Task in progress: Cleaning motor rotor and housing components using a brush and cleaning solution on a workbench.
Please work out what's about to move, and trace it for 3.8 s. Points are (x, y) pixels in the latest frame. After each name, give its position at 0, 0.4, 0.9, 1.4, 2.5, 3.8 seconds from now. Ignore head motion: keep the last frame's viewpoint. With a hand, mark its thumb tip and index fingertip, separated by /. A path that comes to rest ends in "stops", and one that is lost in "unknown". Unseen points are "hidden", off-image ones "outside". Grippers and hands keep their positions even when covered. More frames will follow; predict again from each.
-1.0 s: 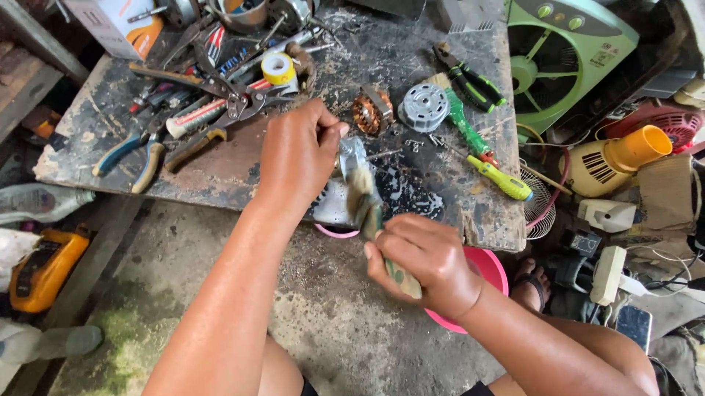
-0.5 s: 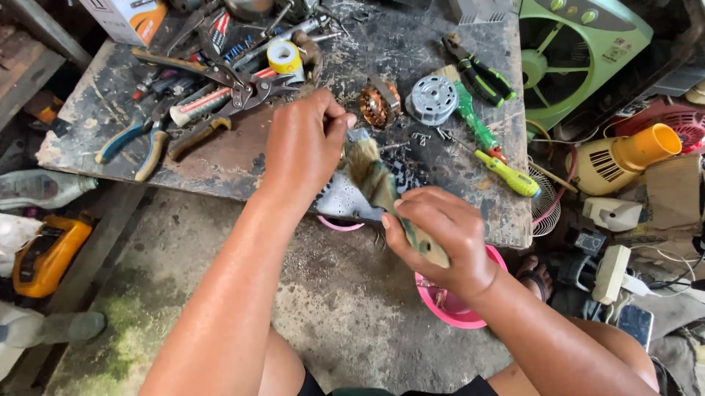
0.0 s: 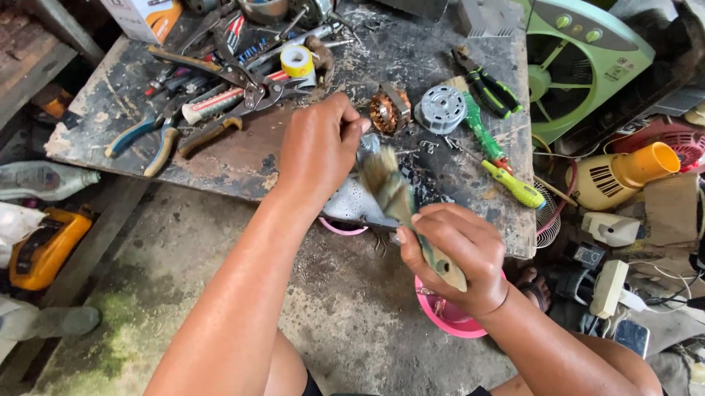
paintbrush with worn green handle: (409, 217) (402, 218) (497, 179) (513, 162) (431, 186) (424, 230)
silver motor housing with rotor shaft: (366, 150) (370, 156) (375, 160) (379, 166) (364, 167) (374, 170)
left hand: (364, 128)/(359, 130) (360, 122)/(348, 129) (365, 119)/(355, 129) (359, 118)/(359, 121) (375, 119)/(375, 125) (377, 117)/(376, 123)
right hand: (398, 234)/(406, 231) (397, 232)/(399, 236) (498, 181)/(508, 179) (507, 169)/(515, 161) (426, 183)/(435, 181) (413, 232)/(416, 232)

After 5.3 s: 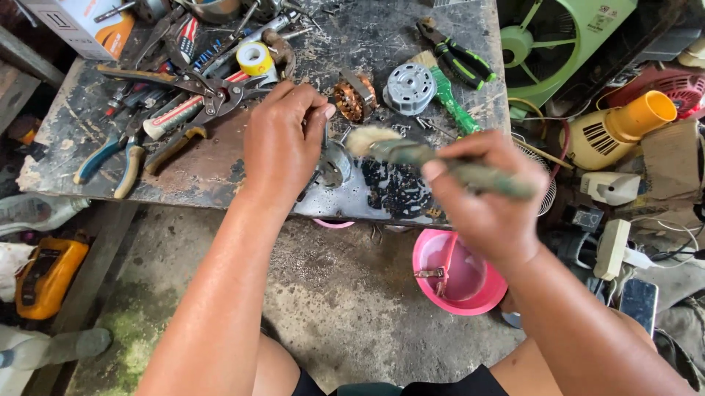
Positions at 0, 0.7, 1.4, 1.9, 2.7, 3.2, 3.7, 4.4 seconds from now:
paintbrush with worn green handle: (436, 162) (474, 254) (501, 265) (671, 209) (490, 133) (541, 134) (609, 122) (614, 123)
left hand: (323, 108)/(324, 111) (316, 109)/(318, 120) (312, 108)/(314, 123) (312, 116)/(319, 123) (290, 161)/(288, 140) (343, 148)/(347, 131) (472, 170)/(470, 164) (447, 172)/(477, 154)
right hand: (432, 164)/(437, 155) (464, 257)/(481, 266) (511, 256)/(516, 267) outside (506, 83)/(513, 103) (583, 96)/(583, 115) (655, 95)/(653, 112) (664, 99)/(659, 114)

